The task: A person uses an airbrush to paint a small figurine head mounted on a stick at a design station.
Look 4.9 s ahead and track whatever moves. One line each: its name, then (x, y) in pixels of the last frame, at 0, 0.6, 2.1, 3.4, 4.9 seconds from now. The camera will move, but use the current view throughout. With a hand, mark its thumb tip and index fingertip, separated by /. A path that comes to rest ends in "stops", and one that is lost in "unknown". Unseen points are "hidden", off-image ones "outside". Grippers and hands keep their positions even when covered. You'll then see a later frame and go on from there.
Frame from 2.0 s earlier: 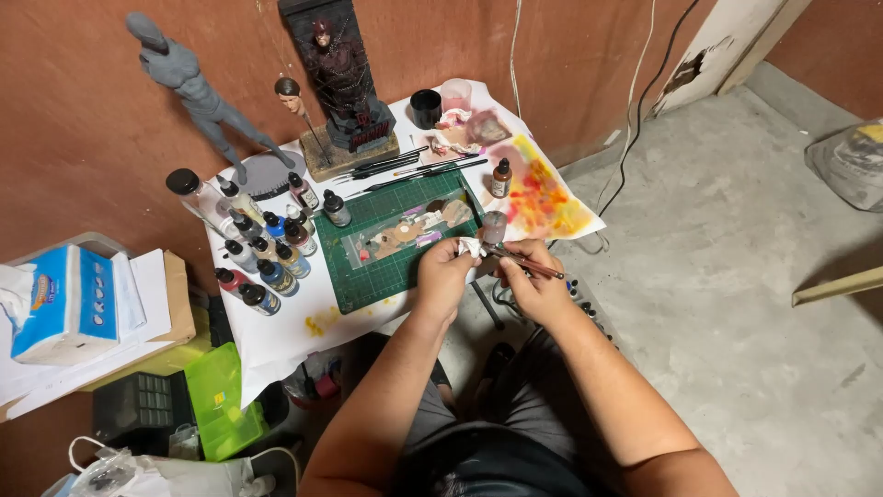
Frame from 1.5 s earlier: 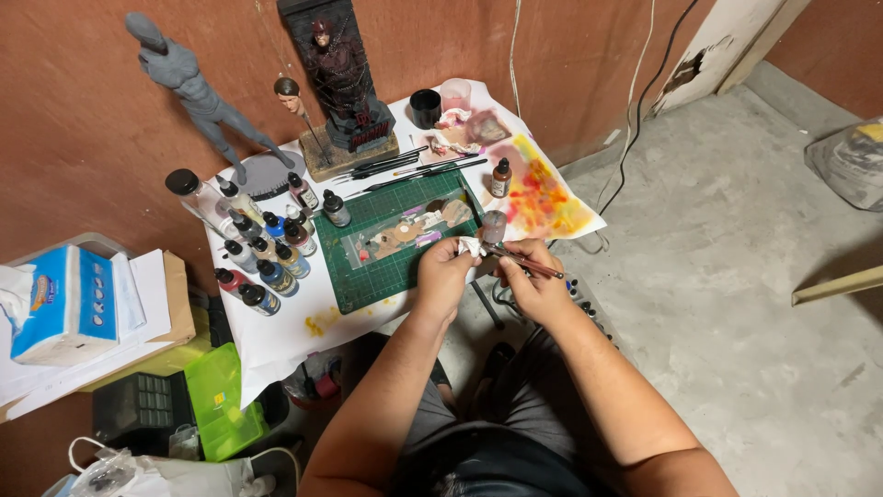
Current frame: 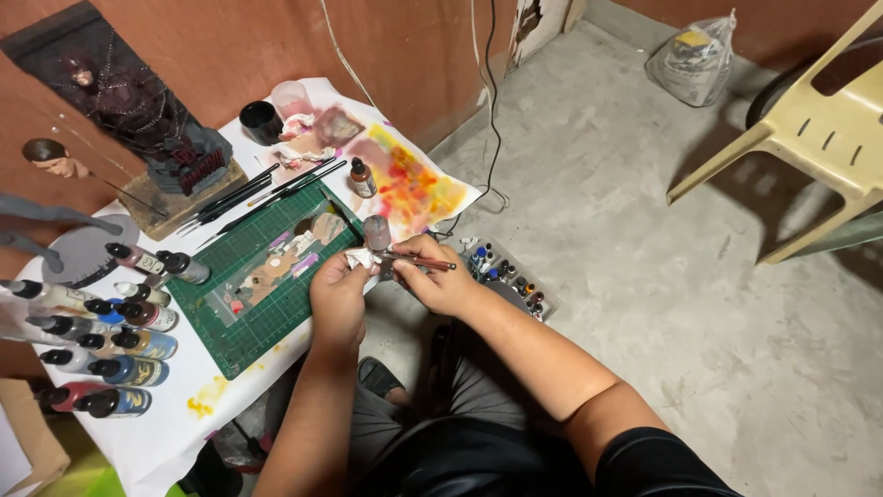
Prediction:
airbrush with red handle and clear cup: (404, 257) (403, 257) (413, 298) (442, 265) (310, 80)
crumpled paint-stained white tissue: (360, 257) (357, 259) (363, 263) (386, 291) (397, 346)
left hand: (373, 261)/(372, 256) (374, 265)/(370, 254) (361, 270)/(366, 274) (383, 302)/(387, 307) (391, 348)/(395, 344)
right hand: (397, 263)/(396, 254) (394, 262)/(392, 252) (401, 302)/(391, 311) (436, 274)/(438, 269) (318, 91)/(305, 81)

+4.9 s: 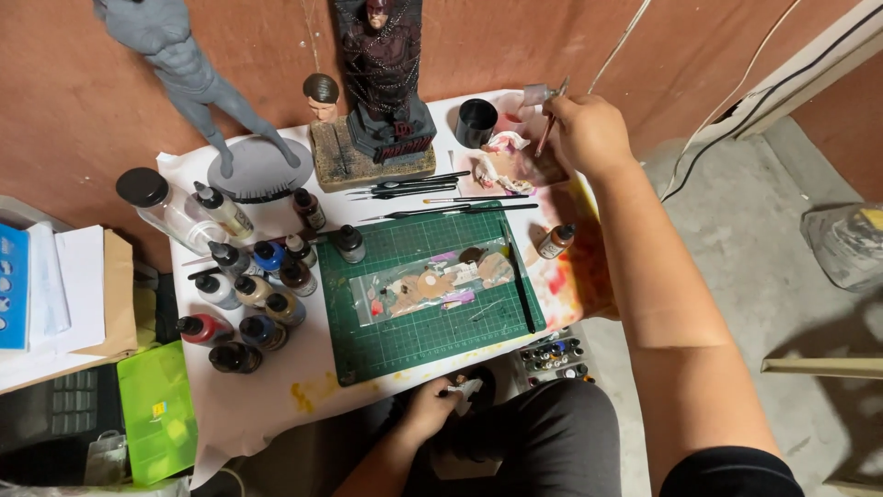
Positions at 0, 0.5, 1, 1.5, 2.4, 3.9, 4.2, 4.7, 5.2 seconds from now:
airbrush with red handle and clear cup: (553, 109) (551, 108) (558, 104) (695, 159) (691, 305) (685, 212) (676, 201) stops
left hand: (459, 393)/(464, 389) (463, 392)/(464, 394) (459, 392)/(461, 394) (457, 389)/(458, 391) (458, 397)/(450, 402) stops
right hand: (554, 125)/(546, 106) (560, 122)/(542, 107) (563, 121)/(557, 115) (681, 156)/(695, 137) (681, 304)/(684, 298) (667, 220)/(672, 216) (660, 209)/(662, 205) stops

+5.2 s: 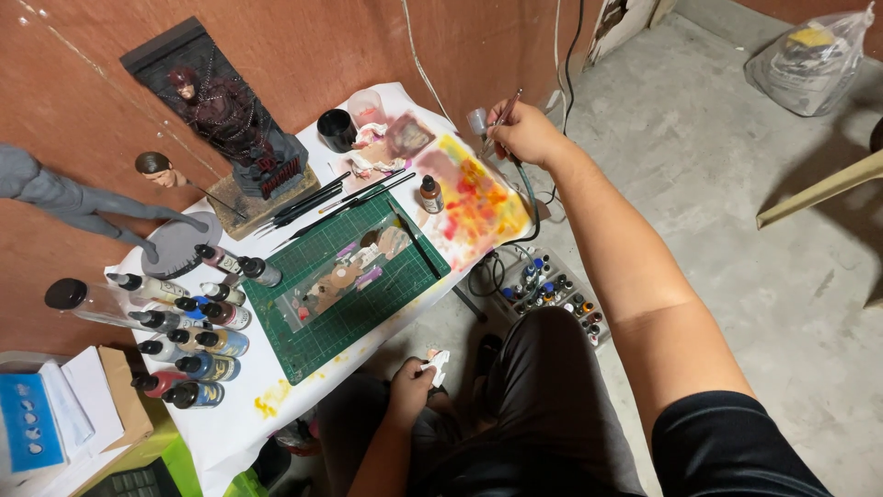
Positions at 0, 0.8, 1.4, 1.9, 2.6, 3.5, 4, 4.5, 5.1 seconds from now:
airbrush with red handle and clear cup: (501, 120) (500, 126) (503, 129) (503, 129) (513, 138) (512, 299) (509, 310) (507, 326) (503, 336)
crumpled paint-stained white tissue: (437, 364) (438, 365) (437, 365) (437, 365) (439, 361) (491, 270) (481, 281) (481, 298) (480, 317)
left hand: (433, 368)/(428, 377) (432, 368)/(426, 377) (433, 368)/(427, 378) (432, 368)/(425, 380) (432, 365)/(430, 368) (474, 275)/(478, 271) (479, 305)/(478, 285) (472, 323)/(478, 295) (469, 348)/(469, 323)
right hand: (491, 132)/(492, 127) (491, 141)/(492, 136) (495, 147)/(496, 141) (496, 145)/(497, 140) (509, 147)/(503, 141) (504, 295)/(491, 295) (499, 311)/(495, 316) (492, 327)/(498, 335) (493, 341)/(500, 344)

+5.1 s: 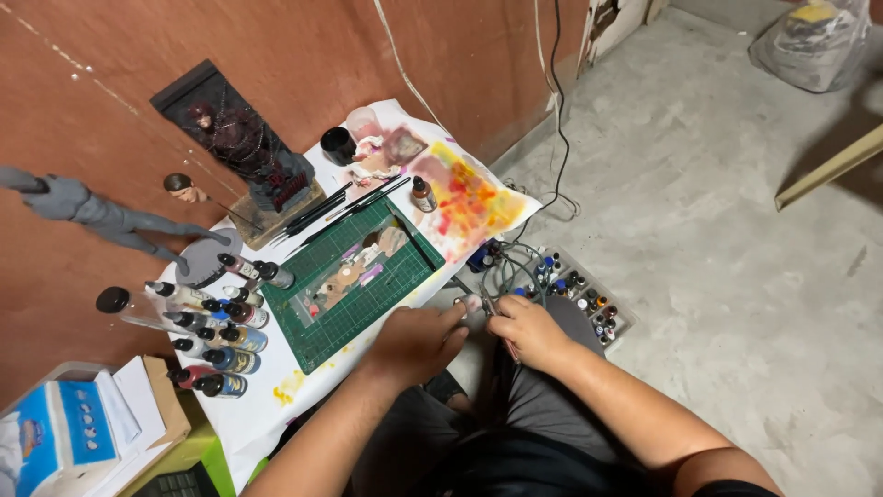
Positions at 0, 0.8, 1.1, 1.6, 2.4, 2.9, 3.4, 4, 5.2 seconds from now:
airbrush with red handle and clear cup: (499, 323) (493, 328) (501, 328) (507, 338) (524, 241) (460, 200) (461, 195) (461, 185) (497, 239)
crumpled paint-stained white tissue: (470, 302) (461, 310) (466, 315) (471, 322) (456, 355) stops
left hand: (461, 332)/(462, 309) (449, 349)/(452, 312) (466, 334)/(464, 316) (443, 329)/(466, 324) (445, 359)/(452, 358) (435, 362)/(443, 360) stops
right hand: (489, 328)/(498, 331) (483, 330)/(490, 332) (494, 331)/(497, 330) (502, 339)/(503, 339) (517, 248)/(512, 239) (454, 211)/(450, 204) (455, 206)/(452, 199) (458, 194)/(455, 190) (493, 246)/(490, 234)

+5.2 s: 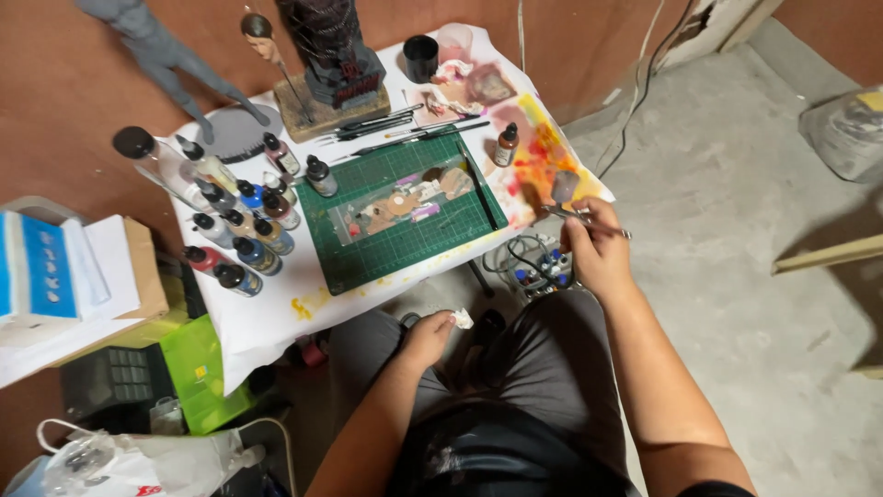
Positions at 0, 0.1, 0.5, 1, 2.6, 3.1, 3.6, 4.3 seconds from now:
airbrush with red handle and clear cup: (579, 217) (576, 227) (540, 330) (507, 335) (503, 334) (511, 320) stops
crumpled paint-stained white tissue: (462, 319) (463, 319) (492, 308) (466, 88) (458, 107) stops
left hand: (453, 318)/(456, 315) (453, 319)/(456, 315) (472, 319)/(480, 313) (466, 109)/(469, 98) outside (406, 346)/(401, 338) (401, 317)/(389, 306) (402, 308)/(388, 310)
right hand: (572, 223)/(573, 210) (573, 232)/(572, 221) (529, 324)/(520, 318) (502, 336)/(487, 335) (489, 332)/(484, 330) (500, 322)/(493, 317) (495, 326)/(489, 316) (494, 328)/(486, 322)

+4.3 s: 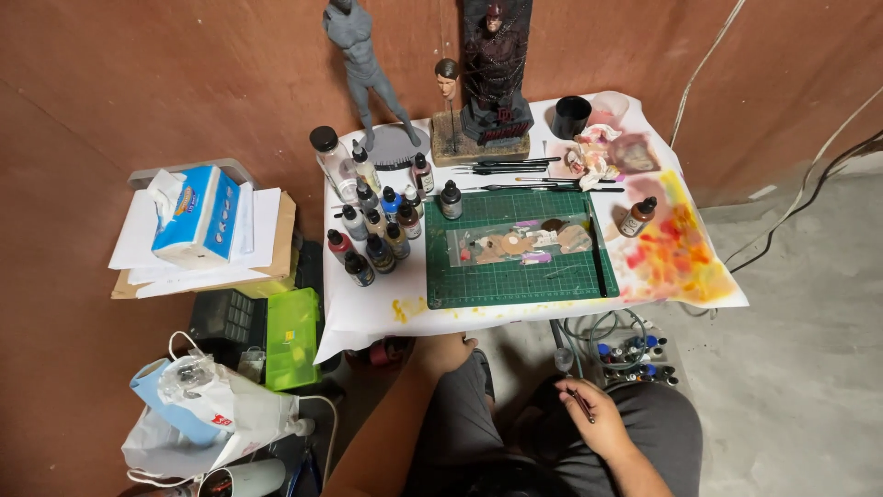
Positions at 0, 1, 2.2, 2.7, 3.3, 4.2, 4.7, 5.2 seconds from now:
airbrush with red handle and clear cup: (577, 396) (574, 397) (570, 400) (571, 400) (526, 403) (485, 379) (468, 380) hidden
left hand: (477, 343)/(463, 340) (481, 333)/(465, 342) (506, 391)/(518, 398) (506, 390)/(518, 397) (507, 394)/(502, 397) (501, 378)/(497, 381) (479, 376)/(482, 377) unknown
right hand: (564, 396)/(557, 387) (562, 399)/(558, 390) (556, 399)/(554, 389) (555, 400)/(553, 386) (553, 422)/(551, 392) (652, 473)/(643, 472) (622, 354)/(624, 350) (601, 356)/(603, 358)

